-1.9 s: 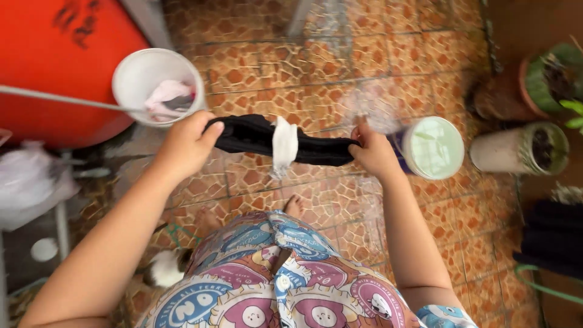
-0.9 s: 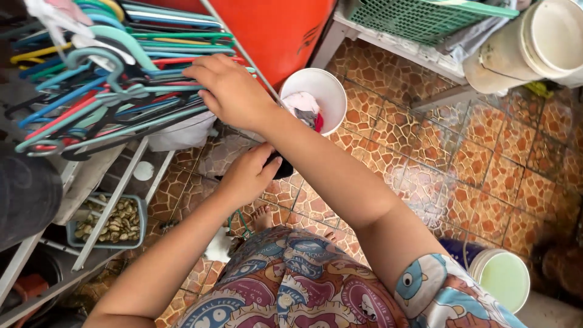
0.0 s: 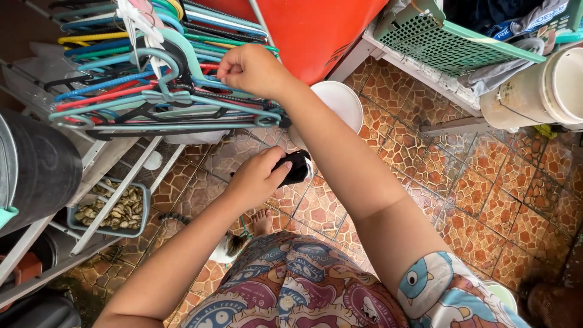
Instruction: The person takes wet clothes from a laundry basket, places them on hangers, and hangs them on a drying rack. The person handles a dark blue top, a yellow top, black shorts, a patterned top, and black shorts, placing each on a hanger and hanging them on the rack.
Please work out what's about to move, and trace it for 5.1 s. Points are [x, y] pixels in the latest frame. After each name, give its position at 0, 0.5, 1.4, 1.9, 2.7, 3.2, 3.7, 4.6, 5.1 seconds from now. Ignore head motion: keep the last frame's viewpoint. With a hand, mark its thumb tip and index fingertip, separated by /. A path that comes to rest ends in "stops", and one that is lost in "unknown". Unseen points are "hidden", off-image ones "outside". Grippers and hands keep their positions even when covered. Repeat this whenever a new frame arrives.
black shorts with elastic waistband: [294, 169] [295, 173] [306, 170] [326, 173] [374, 169] [386, 185] [411, 240] outside outside
black plastic hanger: [182, 98] [183, 106] [279, 71] [508, 152] [531, 219] [560, 261] outside outside outside
left hand: [288, 164]/[277, 169] [289, 162]/[294, 154] [317, 175]/[316, 168] [416, 187]/[405, 178] [491, 163]/[477, 158] [565, 206]/[547, 196] outside outside outside
right hand: [222, 81]/[220, 80] [214, 112]/[213, 96] [295, 79]/[290, 62] [518, 173]/[510, 162] [525, 244]/[510, 246] [528, 258]/[521, 268] outside outside outside

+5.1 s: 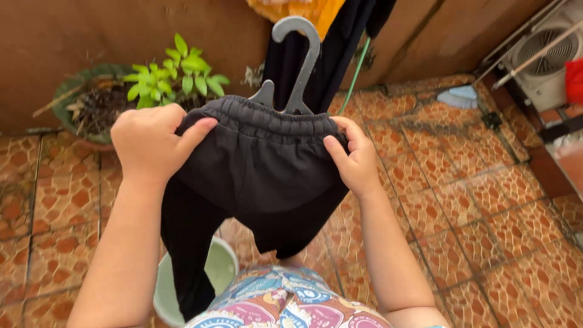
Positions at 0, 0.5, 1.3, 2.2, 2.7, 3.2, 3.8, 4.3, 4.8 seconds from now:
black shorts with elastic waistband: [255, 173] [276, 47] outside outside outside outside outside hidden hidden
black plastic hanger: [287, 98] outside hidden hidden hidden hidden hidden hidden hidden
left hand: [210, 118]/[173, 132] outside outside unknown
right hand: [325, 135]/[325, 117] outside outside unknown

